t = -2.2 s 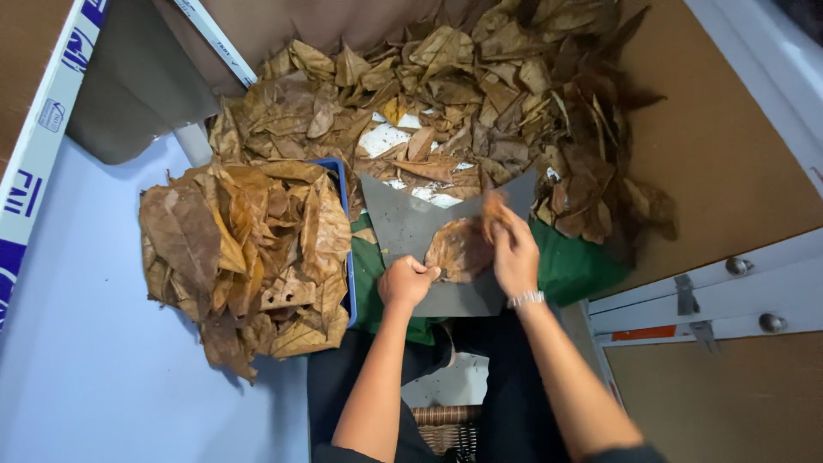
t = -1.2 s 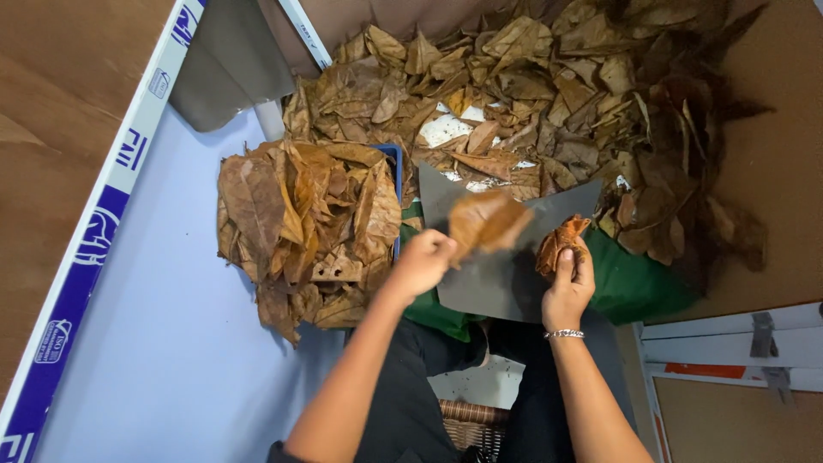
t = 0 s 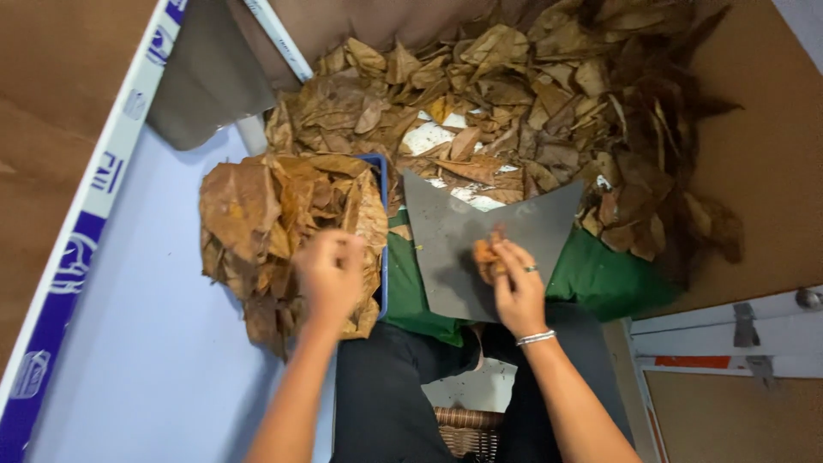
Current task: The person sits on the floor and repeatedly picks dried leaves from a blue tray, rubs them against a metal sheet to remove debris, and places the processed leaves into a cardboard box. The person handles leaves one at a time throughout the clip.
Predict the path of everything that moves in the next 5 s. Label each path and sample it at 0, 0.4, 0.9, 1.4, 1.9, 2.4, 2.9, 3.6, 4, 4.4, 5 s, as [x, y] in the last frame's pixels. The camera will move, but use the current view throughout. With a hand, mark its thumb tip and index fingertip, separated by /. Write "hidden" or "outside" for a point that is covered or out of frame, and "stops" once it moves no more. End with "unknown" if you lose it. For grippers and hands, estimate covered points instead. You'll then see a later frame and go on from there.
crumpled orange-brown rag: [489, 257] [501, 247] [509, 248] [501, 244] [504, 243] [533, 240] [513, 250] [477, 249] [498, 227] [477, 247] [475, 245]
small oval dried leaf: [464, 143] [464, 143] [464, 143] [457, 143] [454, 119] [471, 193] [485, 263] [483, 260] [481, 258] hidden hidden
left hand: [362, 236]/[360, 243] [459, 251]/[444, 241] [469, 173]/[452, 161] [461, 162]/[442, 157] [449, 145]/[447, 149] [475, 199]/[467, 212] [474, 276]/[470, 279] [462, 265]/[463, 260] [464, 265]/[459, 264] [459, 270]/[461, 266] [457, 266]/[459, 264]
right hand: [499, 268]/[494, 247] [509, 255]/[510, 236] [516, 256]/[520, 240] [508, 250]/[513, 235] [513, 250]/[516, 234] [543, 249]/[545, 234] [526, 257]/[525, 241] [467, 272]/[471, 256] [504, 249]/[499, 233] [482, 261]/[478, 251] [477, 261]/[480, 234]

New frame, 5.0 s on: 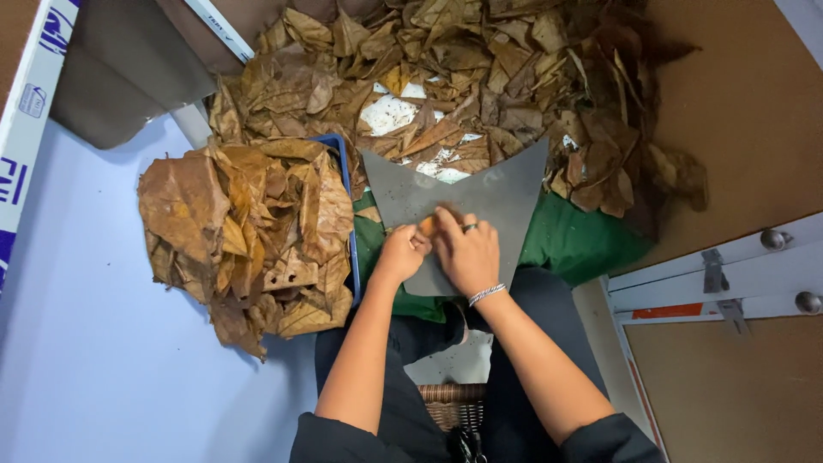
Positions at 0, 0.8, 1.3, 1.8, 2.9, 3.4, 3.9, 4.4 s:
crumpled orange-brown rag: [436, 225] [458, 230] [444, 228] [462, 218] [468, 216] [456, 220] [442, 231] [433, 241]
small oval dried leaf: hidden [440, 238] [435, 234] [446, 234] [449, 236] [444, 239] [450, 234] [457, 229]
right hand: [440, 240]/[439, 213] [453, 250]/[468, 227] [446, 231]/[448, 214] [469, 230]/[464, 210] [471, 226]/[472, 203] [462, 236]/[455, 215] [444, 243]/[445, 234] [429, 259]/[419, 238]

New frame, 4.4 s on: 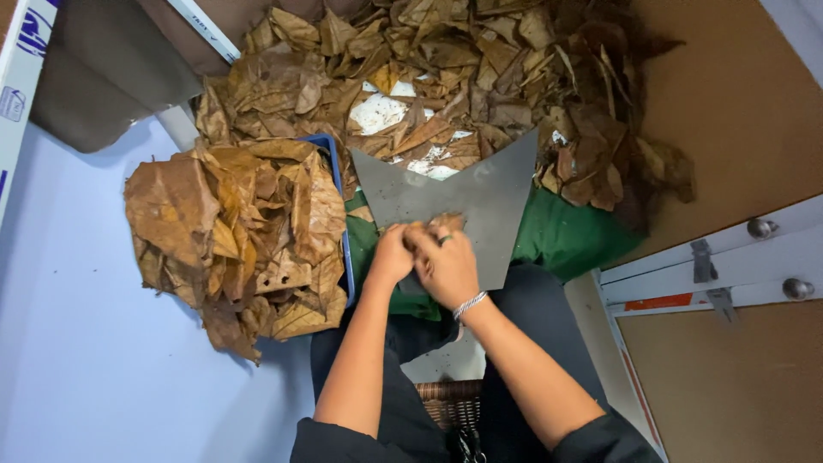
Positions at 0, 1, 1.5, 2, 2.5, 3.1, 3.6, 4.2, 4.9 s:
crumpled orange-brown rag: [423, 238] [438, 218] [441, 215] [452, 205] [462, 205] [514, 216] [518, 218] [439, 235] [462, 219]
small oval dried leaf: [447, 225] [437, 230] [431, 232] [437, 233] [437, 234] [439, 233] [449, 228] [444, 239] [439, 250]
left hand: [413, 247]/[416, 238] [414, 245]/[416, 245] [420, 246]/[417, 244] [421, 247]/[418, 245] [422, 248]/[419, 246] [443, 252]/[415, 240] [440, 232]/[433, 241] [432, 256]/[425, 248] [427, 267]/[420, 264]
right hand: [420, 256]/[410, 235] [440, 238]/[434, 226] [444, 232]/[439, 219] [454, 222]/[448, 209] [468, 219]/[458, 205] [510, 218]/[521, 205] [513, 220]/[523, 206] [443, 251]/[436, 234] [464, 237]/[457, 219]

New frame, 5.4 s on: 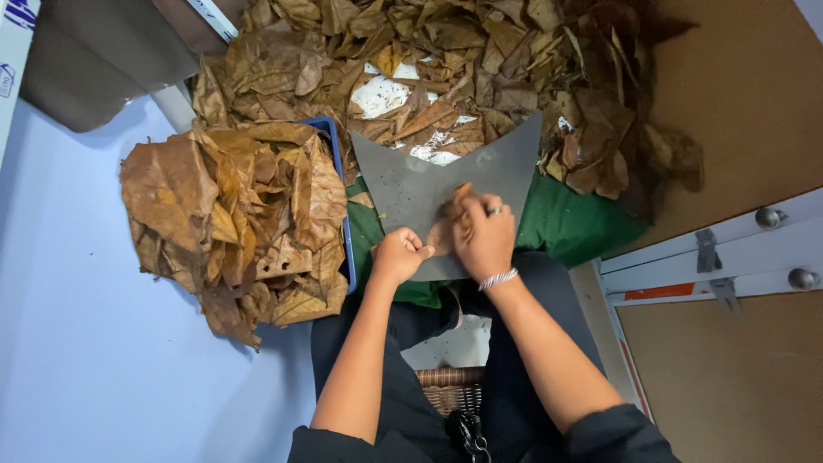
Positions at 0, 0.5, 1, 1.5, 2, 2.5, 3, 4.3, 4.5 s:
crumpled orange-brown rag: [462, 206] [430, 230] [464, 208] [457, 207] [459, 203] [462, 202] [453, 210] [432, 229] [451, 217]
right hand: [461, 225]/[460, 211] [436, 248]/[445, 243] [458, 228]/[461, 210] [452, 226]/[453, 210] [460, 220]/[462, 205] [465, 215]/[464, 208] [464, 230]/[452, 218] [442, 249]/[448, 232] [456, 230]/[453, 217]

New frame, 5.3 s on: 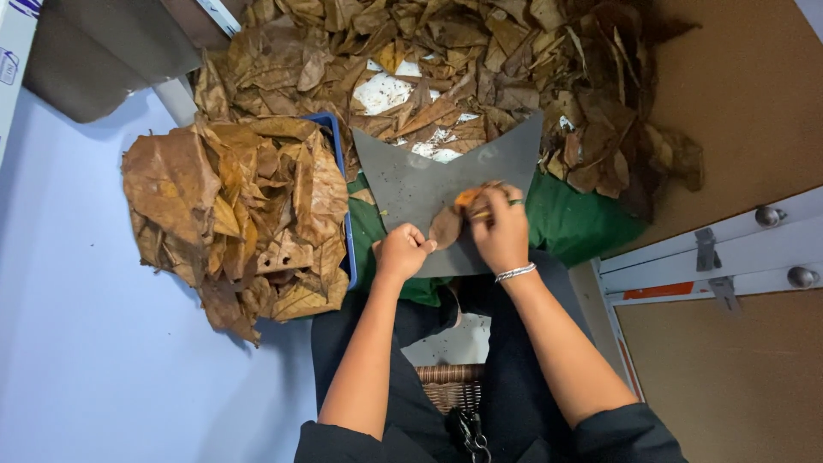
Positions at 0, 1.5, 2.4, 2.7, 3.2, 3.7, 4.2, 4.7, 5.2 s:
crumpled orange-brown rag: [475, 202] [446, 207] [423, 230] [426, 211] [458, 193] [488, 233] [490, 234] [493, 237] [493, 241]
small oval dried leaf: [445, 228] [439, 233] hidden hidden [443, 234] [434, 227] [442, 226] [320, 170] [162, 203]
left hand: [431, 244]/[422, 243] [431, 246]/[422, 245] [422, 251]/[417, 248] [425, 249]/[421, 245] [429, 250]/[419, 251] [424, 242]/[418, 248] [438, 251]/[433, 247] [320, 209]/[326, 207] [141, 218]/[151, 222]
right hand: [482, 215]/[480, 195] [450, 209]/[452, 197] [426, 236]/[435, 225] [425, 213]/[428, 204] [461, 197]/[467, 186] [494, 217]/[493, 229] [502, 218]/[502, 231] [506, 220]/[507, 233] [494, 220]/[498, 227]

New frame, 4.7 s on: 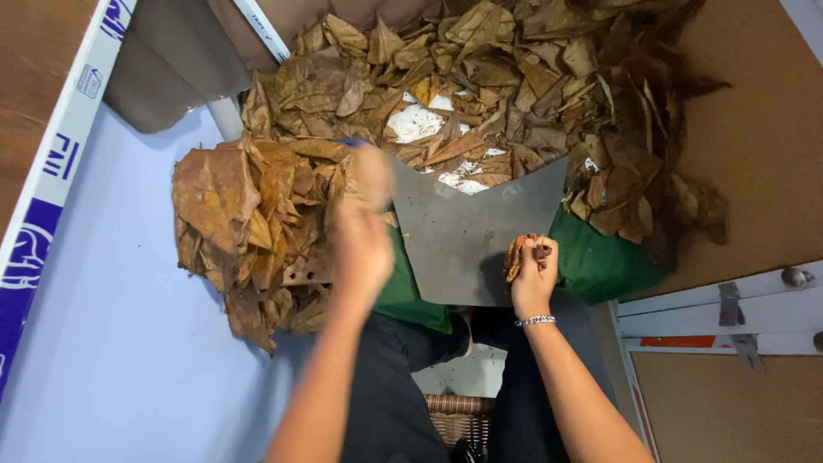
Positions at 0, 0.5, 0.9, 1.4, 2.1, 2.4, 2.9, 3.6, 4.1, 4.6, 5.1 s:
crumpled orange-brown rag: [522, 256] [522, 260] [520, 254] [586, 234] [619, 207] [623, 207] [574, 229] [502, 276] [459, 243] [467, 242] [474, 224]
small oval dried leaf: [370, 176] [222, 195] [200, 188] [205, 195] stops
narrow tan dried leaf: hidden hidden hidden hidden hidden hidden [548, 191] [466, 246] [450, 261] [452, 264] [460, 258]
left hand: [366, 212]/[371, 211] [203, 206]/[210, 211] [207, 227]/[191, 203] [191, 201]/[190, 204] [415, 290]/[410, 275] [423, 307]/[420, 294] [439, 279]/[438, 269] [454, 270]/[455, 263] [449, 272]/[450, 269] stops
right hand: [536, 241]/[537, 254] [524, 239]/[528, 247] [525, 240]/[525, 249] [575, 230]/[600, 216] [614, 196]/[616, 190] [615, 196]/[625, 211] [563, 227]/[553, 197] [501, 266]/[507, 246] [464, 262]/[456, 238] [466, 252]/[472, 244] [476, 240]/[479, 224]

